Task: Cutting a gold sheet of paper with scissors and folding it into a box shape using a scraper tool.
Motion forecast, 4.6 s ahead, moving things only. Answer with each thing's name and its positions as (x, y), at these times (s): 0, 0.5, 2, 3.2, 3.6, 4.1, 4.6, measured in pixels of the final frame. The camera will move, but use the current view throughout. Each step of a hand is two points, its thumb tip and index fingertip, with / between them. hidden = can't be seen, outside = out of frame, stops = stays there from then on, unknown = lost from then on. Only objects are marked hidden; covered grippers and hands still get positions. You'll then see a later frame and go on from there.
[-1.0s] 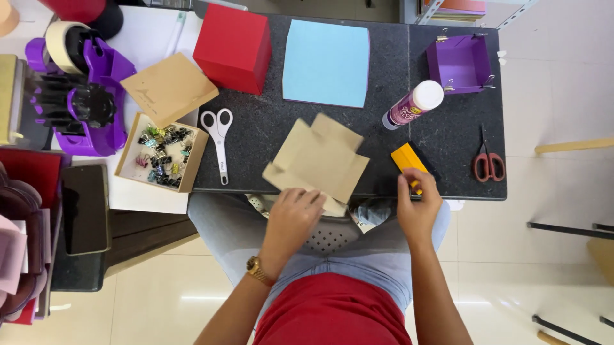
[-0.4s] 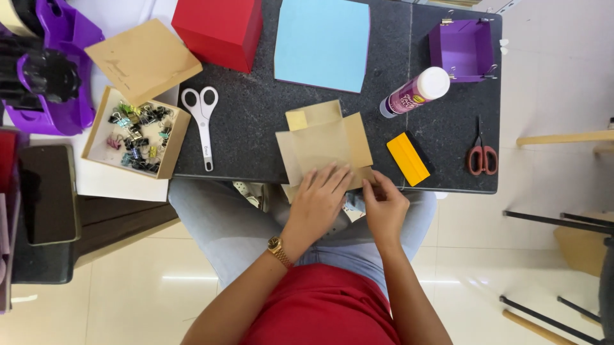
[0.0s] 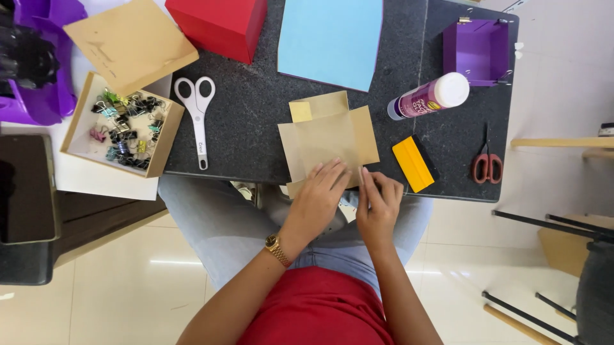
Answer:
yellow and black scraper: (414, 164) (414, 164) (414, 164) (414, 164) (410, 165) (377, 179) (382, 193)
right hand: (363, 182)/(364, 169) (344, 193)/(355, 172) (347, 199)/(353, 172) (378, 193)/(385, 164) (404, 171)/(420, 152) (375, 180)/(362, 176) (391, 192)/(386, 183)

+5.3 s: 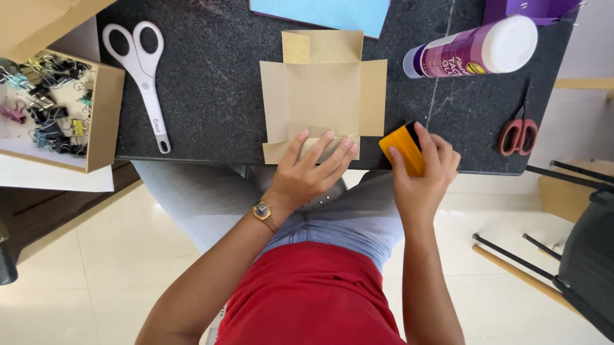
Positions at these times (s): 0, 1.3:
left hand: (343, 155)/(354, 146) (349, 158)/(362, 135)
right hand: (392, 145)/(419, 124) (383, 147)/(382, 142)

